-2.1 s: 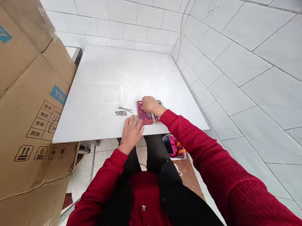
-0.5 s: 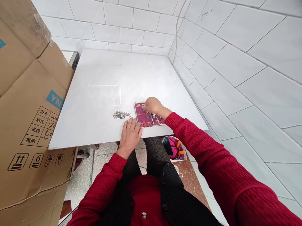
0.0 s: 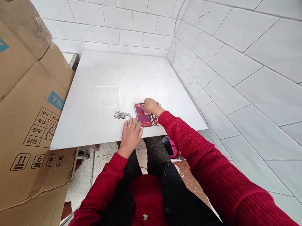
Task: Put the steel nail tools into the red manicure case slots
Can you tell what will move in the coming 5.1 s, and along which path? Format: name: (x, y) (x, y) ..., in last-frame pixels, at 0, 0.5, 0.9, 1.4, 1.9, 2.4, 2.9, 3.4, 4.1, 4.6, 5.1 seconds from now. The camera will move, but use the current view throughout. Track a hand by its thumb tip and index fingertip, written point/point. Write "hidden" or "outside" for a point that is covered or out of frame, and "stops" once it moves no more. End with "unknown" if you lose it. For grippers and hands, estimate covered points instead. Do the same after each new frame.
thin steel nail tool: hidden (146, 114) (140, 103) (126, 111) (125, 112) (125, 112) hidden hidden hidden hidden hidden
thin steel nail tool: hidden hidden hidden hidden hidden (143, 109) (124, 112) stops
right hand: (144, 111)/(142, 113) (143, 111)/(143, 113) (141, 105)/(142, 106) (128, 108)/(129, 112) (144, 110)/(143, 113) (141, 108)/(142, 111) (126, 110)/(126, 113) (147, 105)/(146, 106) (147, 107)/(147, 108) (146, 106)/(146, 107) (145, 111)/(144, 110)

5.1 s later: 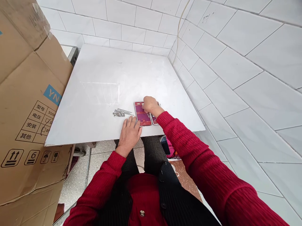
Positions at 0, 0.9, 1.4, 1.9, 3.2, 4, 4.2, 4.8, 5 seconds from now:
thin steel nail tool: (137, 105) (126, 103) (125, 110) hidden hidden hidden hidden hidden hidden
large steel nail clipper: hidden hidden hidden hidden (153, 110) (153, 110) (153, 110) (153, 113) (165, 114)
left hand: (140, 127)/(140, 122) (140, 127)/(139, 121) (140, 127)/(139, 121) (140, 126)/(140, 121) (140, 100)/(143, 103) stops
right hand: (145, 109)/(143, 109) (128, 105)/(128, 103) (130, 111)/(128, 109) (135, 108)/(132, 108) (159, 101)/(158, 103) (166, 99)/(166, 99) (162, 99)/(162, 102) (155, 119)/(159, 122) (168, 116)/(172, 119)

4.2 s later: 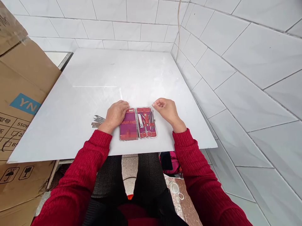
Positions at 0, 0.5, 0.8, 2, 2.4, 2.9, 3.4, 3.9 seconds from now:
large steel nail clipper: (141, 121) (141, 124) (156, 125) hidden (164, 116) (164, 116) hidden hidden
steel cuticle nipper: (145, 118) (145, 118) (145, 118) (144, 118) (149, 104) (153, 104) (144, 105) (144, 105)
right hand: (153, 106)/(154, 109) (143, 131)/(148, 135) (158, 129)/(163, 134) (149, 109)/(151, 109) (158, 98)/(157, 100) (162, 97)/(162, 98) (149, 121)/(150, 124) (152, 128)/(151, 131)

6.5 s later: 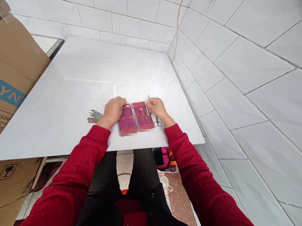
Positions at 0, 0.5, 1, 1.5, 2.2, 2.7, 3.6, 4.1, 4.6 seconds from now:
steel tweezers: (147, 111) (147, 111) (147, 111) (151, 105) hidden hidden hidden hidden hidden
slim steel nail pick: hidden hidden hidden hidden hidden (144, 112) (144, 109) (148, 103) hidden
left hand: (122, 103)/(126, 108) (135, 110)/(136, 107) (135, 112)/(136, 110) (135, 111)/(135, 110) stops
right hand: (145, 104)/(147, 107) (147, 107)/(148, 111) (145, 106)/(146, 110) (153, 101)/(154, 103) (145, 112)/(145, 111) (144, 109)/(144, 111) (145, 109)/(145, 110) (149, 105)/(149, 108) (159, 100)/(157, 103)

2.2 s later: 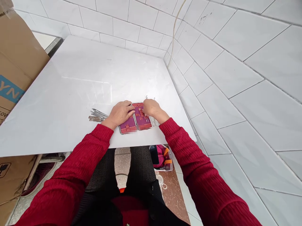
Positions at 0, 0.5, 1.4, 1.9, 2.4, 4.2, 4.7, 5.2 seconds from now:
slim steel nail pick: hidden (143, 112) (143, 110) (147, 103) hidden hidden hidden hidden
right hand: (144, 112)/(144, 111) (143, 109)/(144, 111) (145, 109)/(144, 110) (148, 105)/(148, 108) (157, 101)/(155, 104) (155, 103)/(154, 105) stops

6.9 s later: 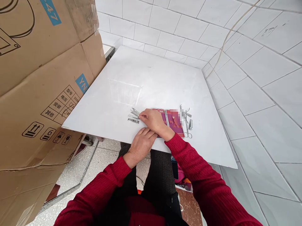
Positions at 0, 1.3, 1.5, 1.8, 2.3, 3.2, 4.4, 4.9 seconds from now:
right hand: (141, 116)/(141, 120) (142, 116)/(141, 118) (144, 114)/(143, 118) (144, 112)/(143, 116) (143, 112)/(143, 115) (150, 112)/(149, 115) (146, 113)/(144, 115) (147, 113)/(145, 115)

